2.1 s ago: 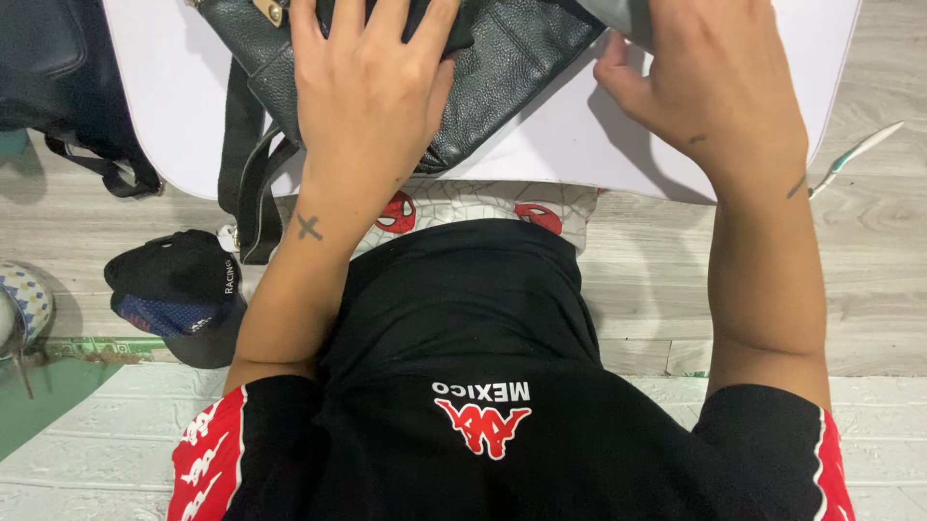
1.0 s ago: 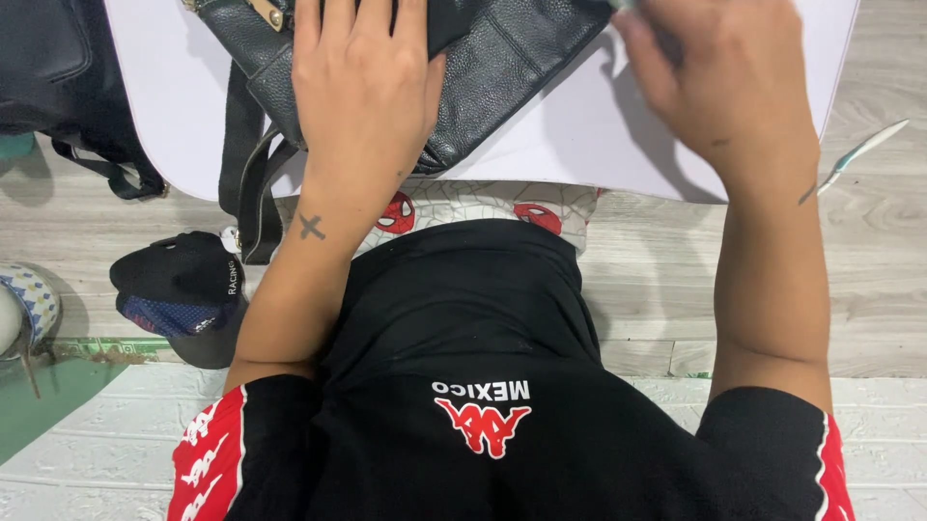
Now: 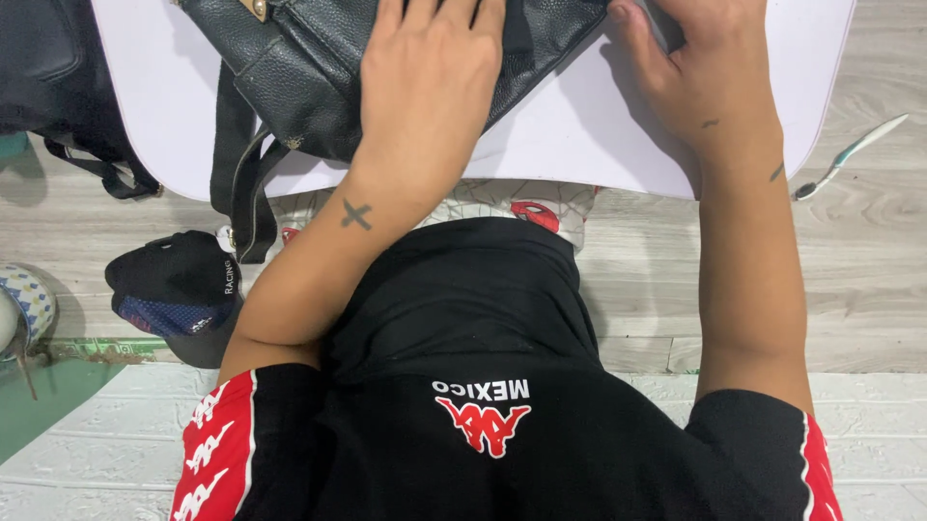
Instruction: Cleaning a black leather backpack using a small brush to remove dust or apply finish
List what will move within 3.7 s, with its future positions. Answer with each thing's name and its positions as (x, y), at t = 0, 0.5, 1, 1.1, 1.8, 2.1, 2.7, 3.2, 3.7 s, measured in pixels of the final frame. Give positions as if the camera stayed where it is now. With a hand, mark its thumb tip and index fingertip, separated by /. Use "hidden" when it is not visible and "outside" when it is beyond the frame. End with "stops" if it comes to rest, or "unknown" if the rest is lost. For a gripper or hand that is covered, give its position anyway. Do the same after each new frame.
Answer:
black leather backpack: (348, 43) (427, 39) (456, 43) (457, 42) (425, 21) (425, 21) (425, 21) (425, 21) (454, 20)
cream brush with grey handle: hidden hidden (619, 13) (560, 32) outside outside outside (841, 9) outside
black cloth: (514, 36) (481, 20) (448, 3) outside (328, 16) (156, 23) (154, 64) (140, 79) outside
white lap table: (558, 123) (558, 123) (558, 123) (558, 123) (558, 123) (570, 118) (577, 131) (565, 140) (571, 162)
left hand: (478, 35)/outside outside/(356, 10) (424, 21)/(406, 11) (417, 21)/(403, 15) outside outside (91, 37)/(95, 0) (72, 59)/(81, 35) (397, 67)/(395, 2)

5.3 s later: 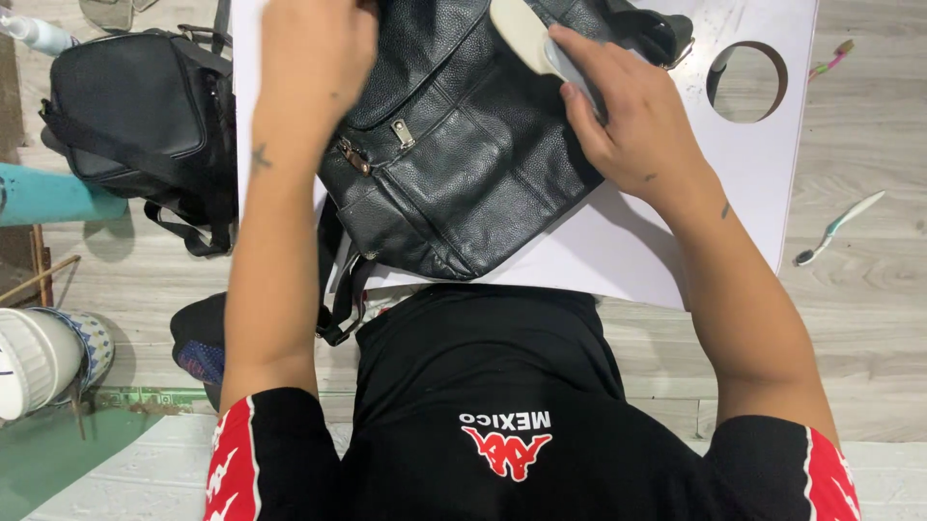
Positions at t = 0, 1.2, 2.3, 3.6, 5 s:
cream brush with grey handle: (547, 55) (542, 103) (536, 105) (545, 80) (584, 40)
black cloth: hidden (411, 25) (410, 26) (410, 26) (473, 46)
right hand: (568, 90)/(556, 35) (558, 132)/(535, 91) (555, 130)/(531, 88) (552, 118)/(539, 64) (586, 78)/(593, 11)

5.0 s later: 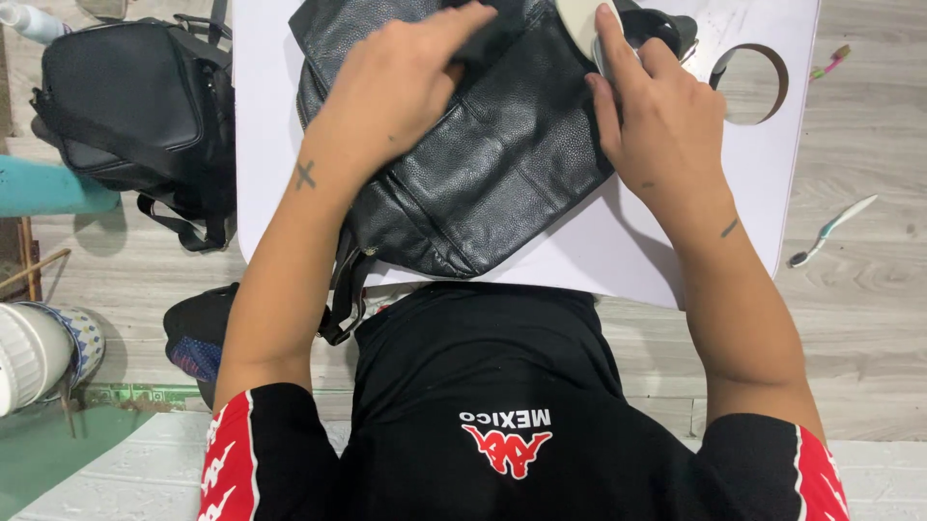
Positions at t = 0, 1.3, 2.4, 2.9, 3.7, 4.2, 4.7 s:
black leather backpack: (471, 119) (491, 115) (477, 123) (475, 117) (497, 118) (485, 127) (483, 127)
cream brush with grey handle: (594, 41) (594, 40) (554, 80) (561, 73) (571, 62) (576, 54) (574, 52)
black cloth: (485, 43) (492, 108) (474, 85) (454, 41) (398, 12) stops
left hand: (445, 72)/(491, 6) (484, 181)/(492, 146) (457, 75)/(439, 63) (458, 23)/(436, 36) (494, 91)/(464, 84) (508, 82)/(486, 66) (500, 71)/(487, 58)
right hand: (595, 79)/(605, 12) (594, 84)/(602, 12) (571, 121)/(554, 63) (569, 105)/(578, 48) (573, 98)/(591, 28) (585, 90)/(596, 22) (586, 91)/(580, 20)

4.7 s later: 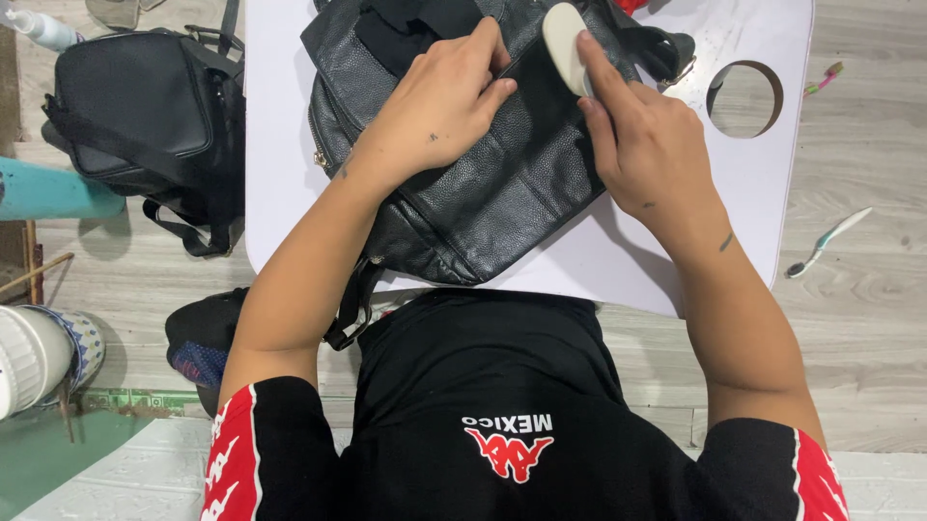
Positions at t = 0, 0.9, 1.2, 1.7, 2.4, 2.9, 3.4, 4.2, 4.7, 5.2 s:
black leather backpack: (490, 137) (479, 142) (477, 143) (473, 143) (477, 124) (477, 129) (476, 159) (501, 184) (507, 182) (499, 179)
cream brush with grey handle: (578, 67) (532, 107) (555, 86) (548, 89) (612, 45) (607, 58) (590, 117) (603, 98) (622, 53) (609, 57)
black cloth: (417, 26) (417, 26) (417, 26) (417, 26) (417, 26) (417, 26) (417, 26) (417, 26) (519, 97) (482, 47)
left hand: (507, 84)/(495, 72) (493, 115)/(501, 83) (494, 117)/(500, 77) (496, 116)/(502, 80) (380, 108)/(342, 44) (368, 103)/(325, 37) (386, 104)/(357, 36) (443, 130)/(421, 58) (502, 161)/(534, 74) (439, 68)/(469, 31)
right hand: (589, 104)/(585, 36) (543, 145)/(529, 87) (557, 126)/(551, 62) (562, 124)/(550, 77) (593, 80)/(649, 57) (598, 92)/(644, 94) (588, 145)/(645, 142) (591, 128)/(653, 136) (604, 81)/(651, 86) (598, 83)/(644, 88)

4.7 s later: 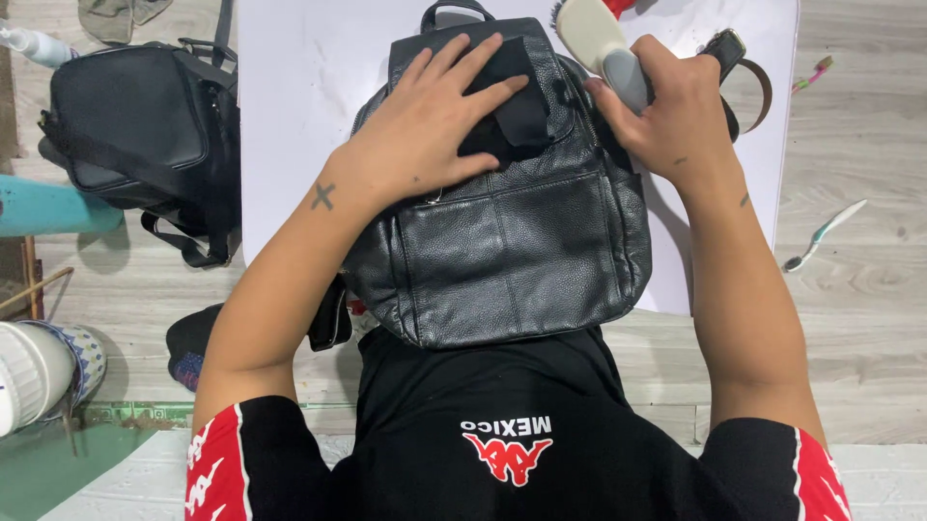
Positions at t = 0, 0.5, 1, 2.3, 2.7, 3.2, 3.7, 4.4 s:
cream brush with grey handle: (608, 55) (596, 59) (594, 59) (594, 58) (595, 58) (592, 59) (593, 57) (573, 65)
black cloth: (507, 101) (468, 53) (471, 53) (481, 93) (527, 125) (517, 97) (545, 110) (458, 27)
left hand: (494, 165)/(523, 78) (429, 75)/(457, 38) (434, 82)/(460, 41) (442, 107)/(463, 79) (485, 142)/(525, 110) (473, 106)/(499, 81) (506, 123)/(544, 90) (434, 42)/(440, 8)
right hand: (592, 82)/(638, 87) (586, 85)/(632, 88) (585, 86)/(632, 86) (584, 85)/(626, 84) (582, 84)/(626, 85) (583, 85)/(627, 86) (581, 85)/(626, 85) (588, 94)/(597, 64)

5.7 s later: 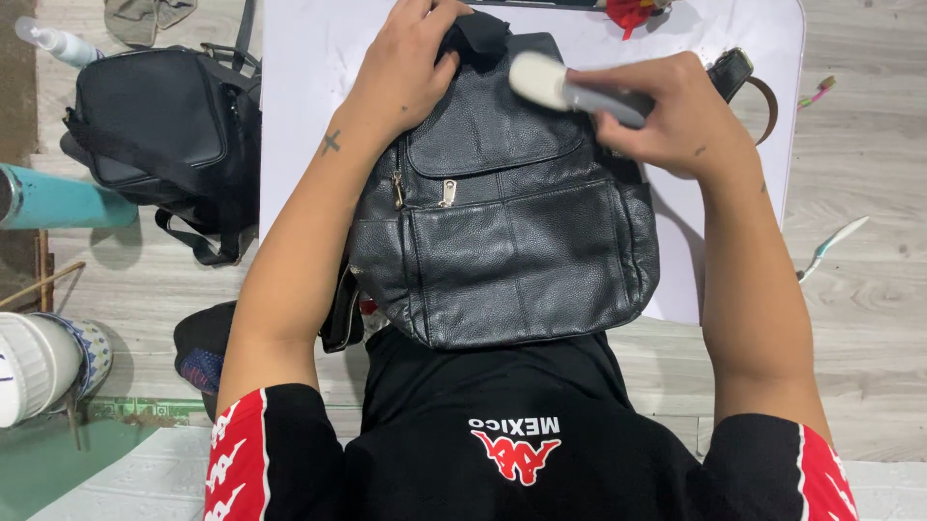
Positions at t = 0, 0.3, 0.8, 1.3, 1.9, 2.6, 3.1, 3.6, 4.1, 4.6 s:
cream brush with grey handle: (568, 91) (534, 149) (517, 144) (525, 142) (514, 124) (554, 79) (550, 96) (542, 92) (554, 70) (538, 72)
right hand: (610, 121)/(570, 82) (566, 165)/(539, 140) (543, 162)/(519, 132) (549, 156)/(530, 132) (536, 149)/(525, 103) (594, 109)/(591, 72) (595, 101)/(587, 74) (592, 104)/(579, 59) (598, 80)/(617, 51) (581, 107)/(572, 62)

